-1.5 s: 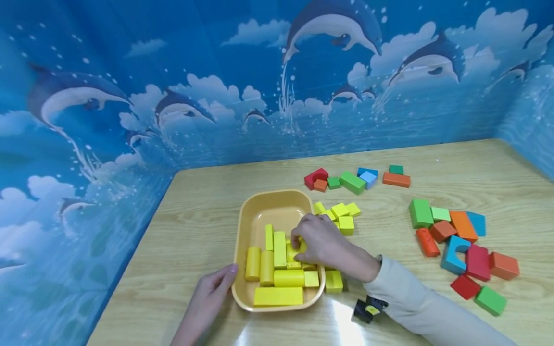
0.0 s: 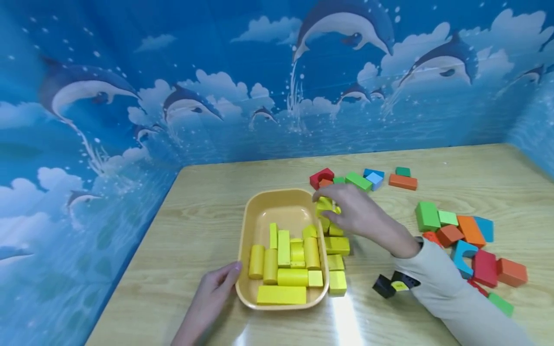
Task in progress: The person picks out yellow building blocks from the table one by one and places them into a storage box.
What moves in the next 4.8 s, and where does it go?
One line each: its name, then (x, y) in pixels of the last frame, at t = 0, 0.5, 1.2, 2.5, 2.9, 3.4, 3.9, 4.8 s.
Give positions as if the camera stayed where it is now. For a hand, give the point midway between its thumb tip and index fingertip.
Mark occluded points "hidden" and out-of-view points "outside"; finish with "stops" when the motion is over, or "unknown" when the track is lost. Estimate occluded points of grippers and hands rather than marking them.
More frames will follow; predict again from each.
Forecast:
small yellow cube: (325, 205) (296, 231) stops
small yellow cube: (345, 211) (345, 211) (344, 212) (283, 221) stops
flat yellow square block: (359, 211) (359, 211) (359, 211) (359, 211) (359, 211) (359, 211) (358, 210) (278, 221)
right hand: (317, 211) (291, 231) (342, 208) (279, 219) (282, 225) (284, 225) (353, 211) (275, 226)

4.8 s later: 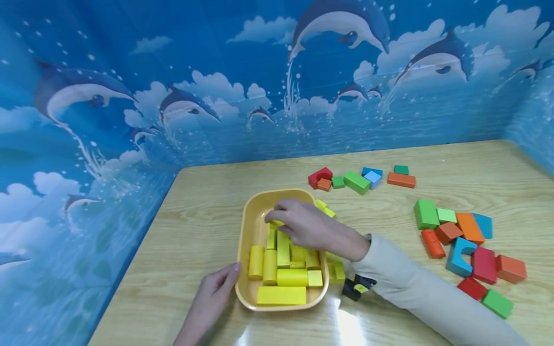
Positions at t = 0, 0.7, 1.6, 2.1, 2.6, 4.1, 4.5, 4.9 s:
flat yellow square block: (276, 221) (259, 240) stops
yellow cube: (338, 273) hidden (335, 274) (336, 226) (262, 219) (260, 226) stops
yellow rectangular block: (335, 243) (335, 243) (335, 243) (335, 243) hidden (334, 237) (333, 206) (281, 203)
right hand: (273, 226) (258, 243) (333, 272) (332, 231) (260, 219) (337, 241) (337, 208) (283, 203)

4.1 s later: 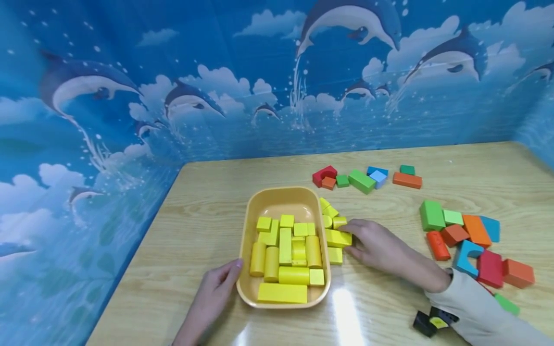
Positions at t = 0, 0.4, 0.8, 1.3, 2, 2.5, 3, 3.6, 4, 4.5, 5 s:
yellow rectangular block: (338, 237) (339, 206) (285, 201) (271, 211) stops
short yellow cylinder: (339, 222) (339, 222) (339, 222) (339, 222) (339, 222) (341, 226) (345, 222) (303, 202) (289, 207) stops
right hand: (341, 240) (342, 208) (288, 201) (281, 214) (326, 190) (339, 226) (341, 222) (298, 203) (286, 208) (293, 199) (322, 210)

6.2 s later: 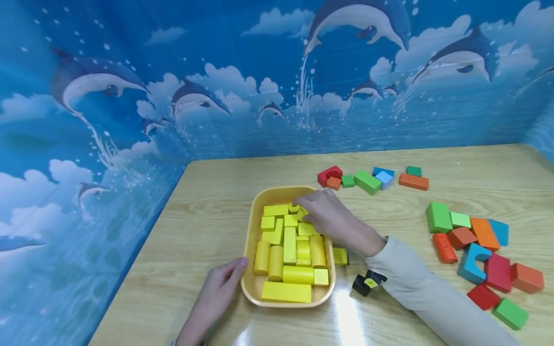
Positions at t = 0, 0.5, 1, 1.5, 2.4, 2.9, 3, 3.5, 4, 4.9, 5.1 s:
pair of yellow triangular blocks: hidden hidden hidden hidden (333, 209) (333, 214) (334, 214) (330, 188) (310, 206) (308, 214) (308, 213)
right hand: (296, 213) (300, 215) (306, 216) (307, 217) (326, 210) (329, 216) (330, 217) (326, 192) (308, 208) stops

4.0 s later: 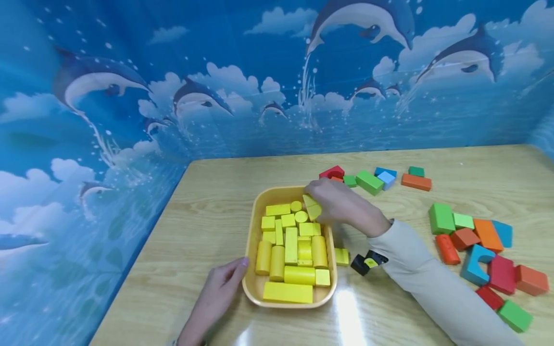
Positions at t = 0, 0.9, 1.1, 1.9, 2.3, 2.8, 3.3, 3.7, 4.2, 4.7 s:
right hand: (310, 208) (309, 209) (308, 207) (304, 206) (307, 204) (303, 204) (312, 202) (318, 202) (316, 201) (339, 261)

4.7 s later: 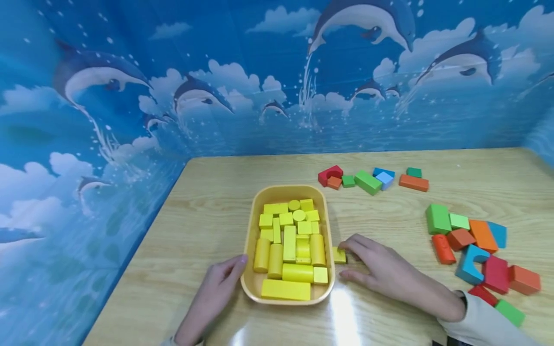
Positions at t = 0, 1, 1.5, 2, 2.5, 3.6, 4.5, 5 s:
small yellow block: (339, 255) (328, 208) (317, 213) hidden hidden hidden hidden hidden
right hand: (338, 259) (326, 212) (316, 213) (314, 228) (312, 215) (313, 222) (315, 229) (319, 236)

